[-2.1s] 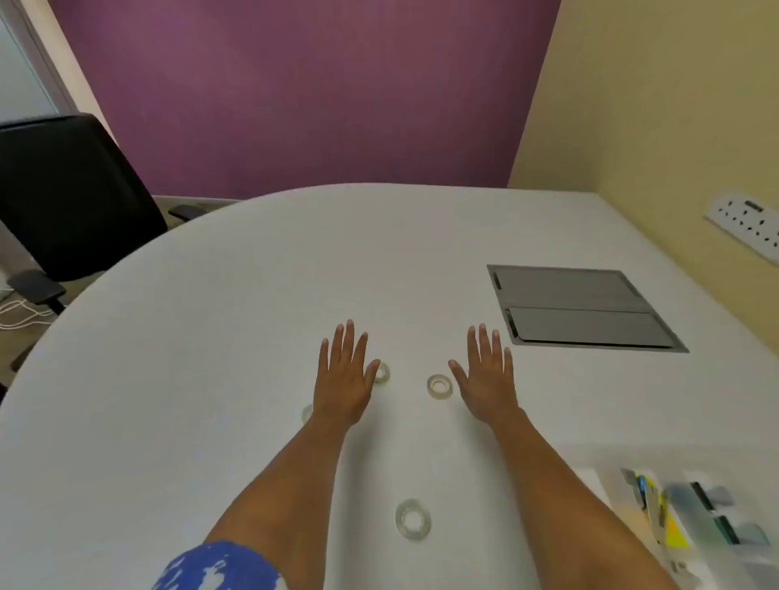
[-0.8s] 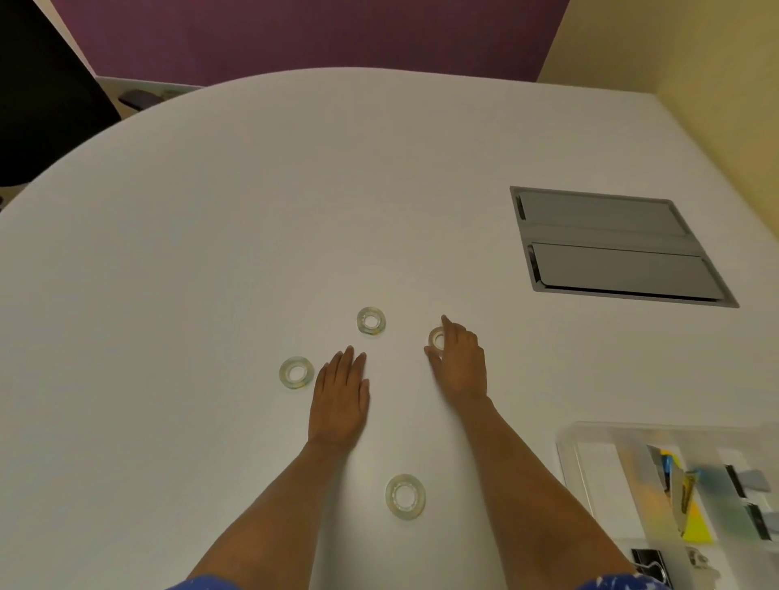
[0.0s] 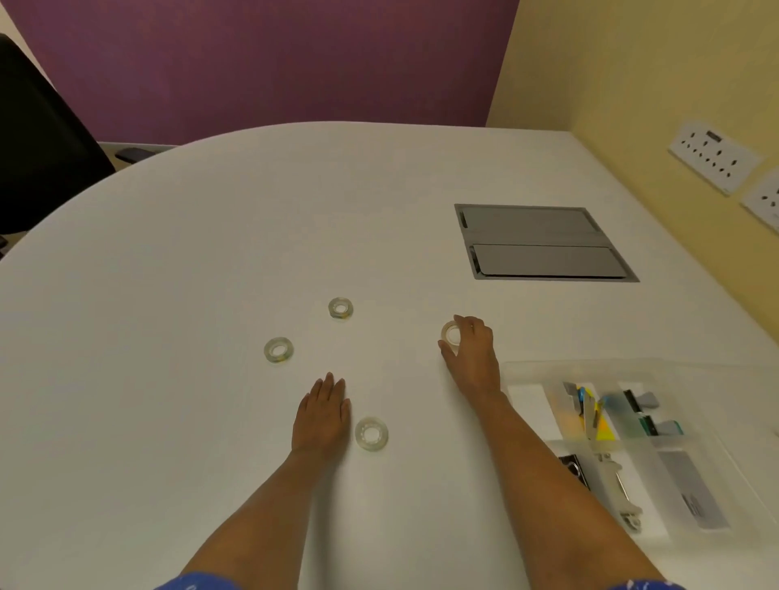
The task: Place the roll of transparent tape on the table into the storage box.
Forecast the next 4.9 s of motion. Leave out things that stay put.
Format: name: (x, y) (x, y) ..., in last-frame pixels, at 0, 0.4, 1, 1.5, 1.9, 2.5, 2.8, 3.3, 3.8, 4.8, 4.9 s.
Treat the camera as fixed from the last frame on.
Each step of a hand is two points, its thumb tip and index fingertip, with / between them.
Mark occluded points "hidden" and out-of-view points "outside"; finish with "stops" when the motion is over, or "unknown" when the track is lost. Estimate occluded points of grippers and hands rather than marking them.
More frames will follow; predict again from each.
yellowish tape roll: (452, 333) (512, 363) (519, 402) (516, 399) stops
clear tape roll with green core: (341, 308) (341, 308) (341, 308) (341, 308) (341, 308) (341, 308) (341, 308) (341, 308) (339, 307) (425, 316) (449, 331)
left hand: (345, 398)/(340, 376) (378, 412)/(371, 387) (427, 443)/(421, 411) (427, 447)/(422, 413) (428, 446)/(422, 412) (423, 428)/(418, 395) (391, 390)/(385, 361) (349, 350)/(341, 329) (347, 349)/(335, 325) (355, 371)/(344, 346) (357, 380)/(347, 354)
right hand: (445, 342)/(461, 317) (503, 371)/(520, 346) (511, 409)/(520, 384) (514, 410)/(523, 384) (512, 407)/(519, 384) (524, 383)/(525, 367) (492, 351)/(491, 337) (402, 313)/(404, 301) (332, 315)/(342, 287) (422, 328)/(432, 301) (440, 340)/(452, 311)

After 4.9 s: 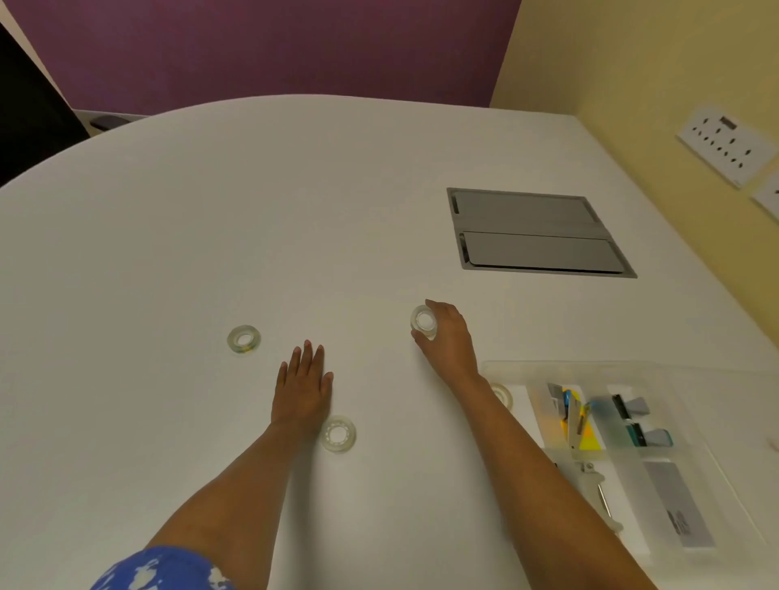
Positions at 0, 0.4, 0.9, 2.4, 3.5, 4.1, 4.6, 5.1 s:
clear tape roll with green core: (424, 321) (469, 351) (503, 386) (509, 389) stops
clear tape roll: (338, 433) (338, 433) (338, 433) (338, 433) (352, 427) (499, 390) (494, 403) (495, 405)
left hand: (325, 371)/(316, 342) (323, 393)/(315, 365) (314, 419)/(310, 390) (309, 431)/(306, 397) (305, 435)/(301, 399) (324, 447)/(313, 410) stops
right hand: (414, 331)/(429, 300) (458, 362)/(477, 333) (493, 396)/(513, 373) (378, 408)/(377, 384) (341, 435)/(349, 397) (487, 399)/(504, 369) (491, 418)/(493, 388) (495, 417)/(494, 389)

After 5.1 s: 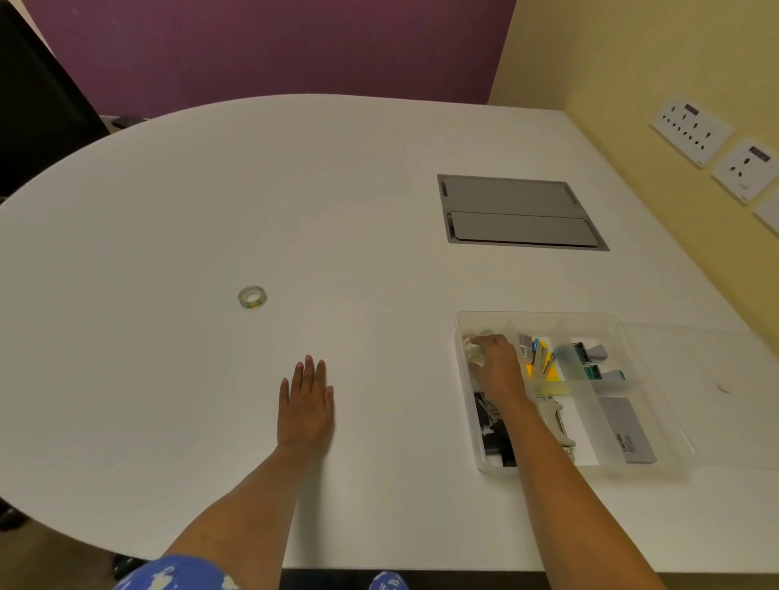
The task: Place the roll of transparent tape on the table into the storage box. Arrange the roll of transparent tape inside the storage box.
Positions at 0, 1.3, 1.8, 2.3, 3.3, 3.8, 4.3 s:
clear tape roll with green core: (252, 297) (252, 297) (251, 298) (271, 296) (465, 320) (495, 358) (492, 357)
left hand: (324, 386)/(315, 357) (208, 332)/(208, 308) (207, 329)/(210, 307) (210, 329)/(209, 304) (393, 367)/(378, 340) (415, 380)/(401, 353) (416, 374)/(407, 354)
right hand: (474, 363)/(474, 340) (264, 297)/(275, 278) (236, 302)/(259, 280) (259, 302)/(276, 279) (456, 328)/(466, 300) (491, 364)/(494, 336) (486, 364)/(492, 339)

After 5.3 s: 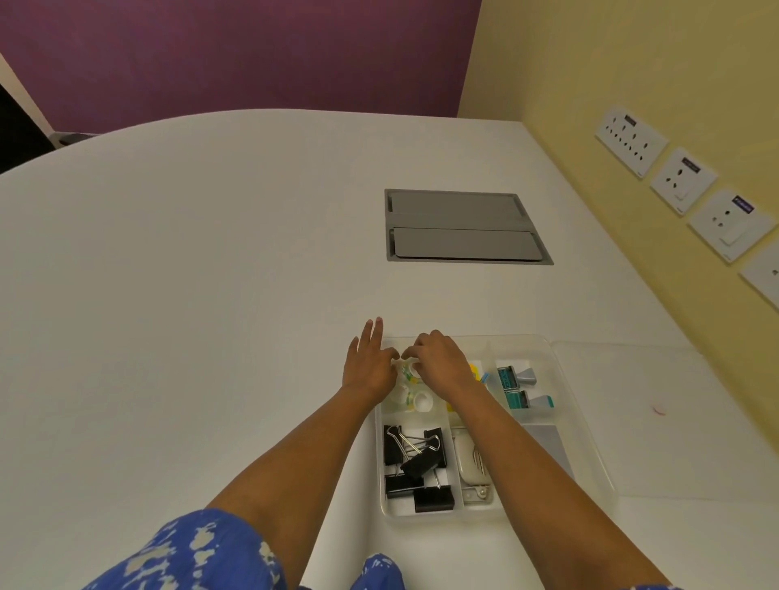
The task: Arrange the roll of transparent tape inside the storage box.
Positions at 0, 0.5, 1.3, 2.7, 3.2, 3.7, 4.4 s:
left hand: (396, 357)/(397, 351) (394, 362)/(392, 357) (390, 357)/(386, 347) (401, 367)/(404, 363) (395, 381)/(398, 373) (397, 386)/(390, 381) (395, 378)/(394, 370)
right hand: (415, 357)/(402, 346) (419, 364)/(408, 353) (433, 365)/(419, 353) (420, 383)/(415, 369) (430, 379)/(421, 374) (431, 376)/(421, 369) (430, 370)/(417, 360)

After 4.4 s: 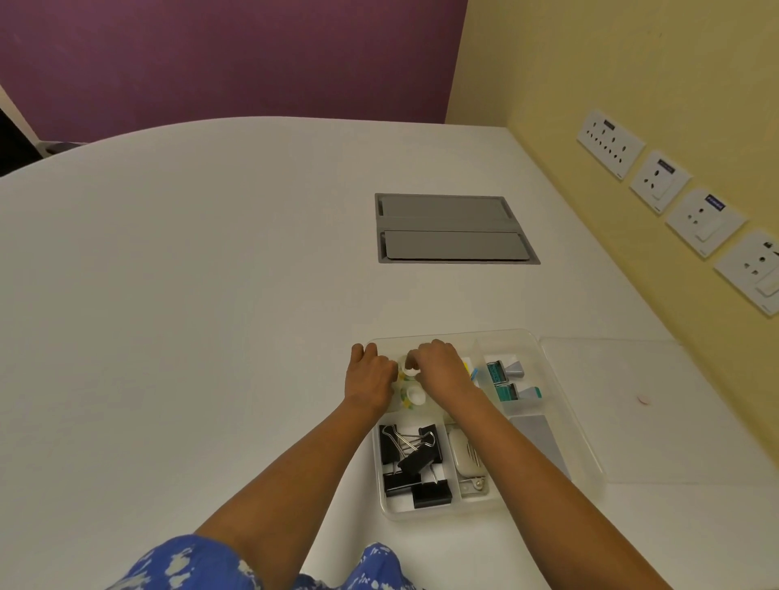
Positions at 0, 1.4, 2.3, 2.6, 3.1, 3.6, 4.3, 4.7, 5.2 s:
left hand: (389, 376)/(388, 368) (394, 372)/(387, 365) (389, 378)/(386, 369) (389, 378)/(387, 369) (391, 375)/(386, 368) (394, 375)/(384, 369) (379, 372)/(380, 357) (362, 403)/(362, 384) (405, 398)/(405, 377)
right hand: (423, 366)/(410, 357) (409, 378)/(402, 361) (408, 389)/(399, 377) (408, 401)/(401, 382) (416, 370)/(407, 351) (413, 365)/(401, 352) (423, 371)/(421, 343) (423, 398)/(427, 367) (469, 405)/(472, 372)

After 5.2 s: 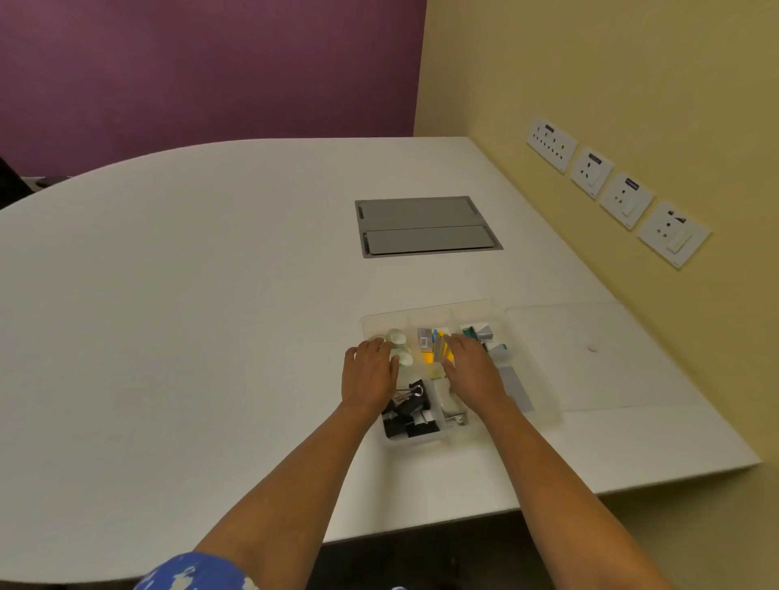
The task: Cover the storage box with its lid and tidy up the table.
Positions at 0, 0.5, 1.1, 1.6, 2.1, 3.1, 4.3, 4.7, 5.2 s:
clear plastic box lid: (592, 350) (592, 350) (592, 350) (587, 356) (599, 314) (514, 239) (457, 361) (456, 375) (452, 376)
left hand: (393, 353)/(392, 339) (508, 307)/(499, 298) (539, 320)/(513, 310) (522, 309)/(503, 317) (545, 237)/(545, 240) (466, 179)/(455, 220) (367, 322)/(355, 308) (363, 328)/(353, 328) (365, 324)/(355, 319)
right hand: (445, 356)/(446, 331) (553, 320)/(553, 303) (613, 324)/(616, 309) (617, 322)/(621, 311) (635, 290)/(631, 284) (566, 248)/(538, 253) (518, 326)/(523, 330) (513, 317)/(516, 322) (504, 308)/(504, 305)

